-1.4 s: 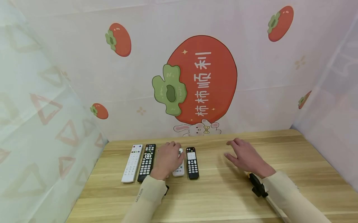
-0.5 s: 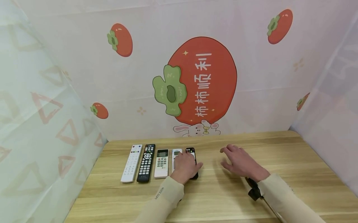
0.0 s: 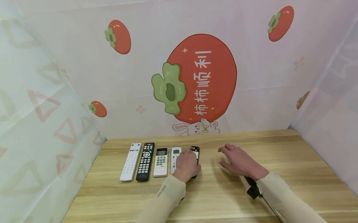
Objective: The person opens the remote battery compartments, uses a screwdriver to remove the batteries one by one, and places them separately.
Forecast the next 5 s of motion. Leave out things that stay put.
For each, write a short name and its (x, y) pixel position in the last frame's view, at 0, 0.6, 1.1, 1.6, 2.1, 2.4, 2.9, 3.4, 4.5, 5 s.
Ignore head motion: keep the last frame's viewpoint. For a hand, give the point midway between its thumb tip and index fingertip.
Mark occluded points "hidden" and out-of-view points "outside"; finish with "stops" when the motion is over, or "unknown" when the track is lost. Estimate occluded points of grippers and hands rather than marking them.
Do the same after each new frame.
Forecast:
small black remote control: (195, 161) (205, 165) (208, 173) (207, 174) (207, 174) (207, 173) (205, 163) (203, 152) (202, 145) (202, 143)
left hand: (192, 161) (198, 171) (201, 176) (198, 177) (193, 178) (193, 176) (192, 166) (190, 155) (190, 148) (190, 145)
right hand: (217, 158) (213, 163) (211, 171) (212, 176) (213, 175) (213, 175) (212, 166) (211, 156) (211, 148) (212, 145)

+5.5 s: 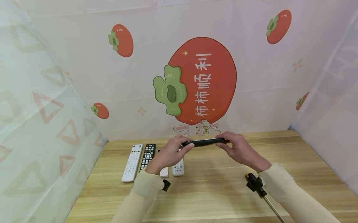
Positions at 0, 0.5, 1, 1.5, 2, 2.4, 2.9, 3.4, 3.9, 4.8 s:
right hand: (214, 145) (214, 144) (212, 146) (209, 147) (209, 149) (210, 150) (209, 151) (209, 151) (210, 151) (213, 143)

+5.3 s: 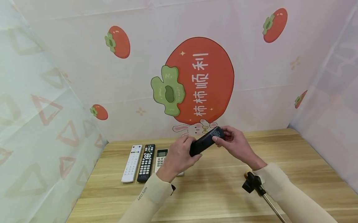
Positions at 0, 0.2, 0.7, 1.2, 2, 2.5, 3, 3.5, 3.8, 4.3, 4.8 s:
small black remote control: (206, 141) (207, 139) (207, 139) (206, 143) (205, 148) (205, 156) (205, 166) (204, 164) stops
black battery cover: (199, 146) (201, 146) (202, 147) (205, 154) (205, 158) (206, 164) (206, 172) (205, 171) (205, 168) (204, 168) (202, 164)
left hand: (196, 150) (199, 150) (202, 151) (201, 148) (199, 147) (199, 153) (198, 166) (198, 167) (198, 165) (199, 164) (200, 168)
right hand: (212, 136) (209, 138) (206, 139) (206, 140) (204, 145) (204, 152) (204, 164) (203, 160) (202, 158) (203, 157) (202, 162)

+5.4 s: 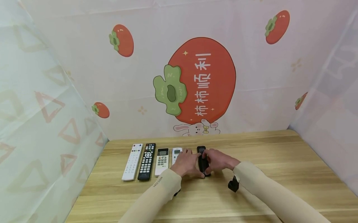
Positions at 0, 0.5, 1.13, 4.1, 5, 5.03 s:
black battery cover: (203, 164) (203, 163) (210, 156) (269, 148) stops
right hand: (201, 167) (202, 166) (208, 153) (267, 145) (247, 176) (247, 177)

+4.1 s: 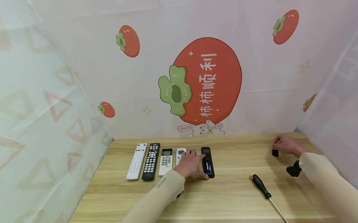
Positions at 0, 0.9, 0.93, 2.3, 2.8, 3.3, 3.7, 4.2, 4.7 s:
black and yellow screwdriver: (270, 198) (270, 198) (270, 198) (270, 196) (272, 186) (266, 170) (261, 161) (254, 148) (249, 145)
right hand: (273, 147) (252, 179) (252, 180) (259, 187) (257, 176) (256, 158) (255, 148) (253, 135) (249, 133)

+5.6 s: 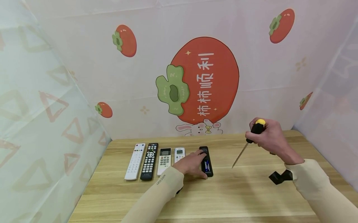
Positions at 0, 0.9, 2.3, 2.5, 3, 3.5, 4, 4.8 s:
black and yellow screwdriver: (247, 144) (237, 143) (232, 142) (231, 141) (228, 141) (225, 145) (226, 145) (227, 150)
right hand: (248, 132) (238, 134) (231, 134) (230, 134) (228, 137) (225, 139) (225, 140) (226, 145)

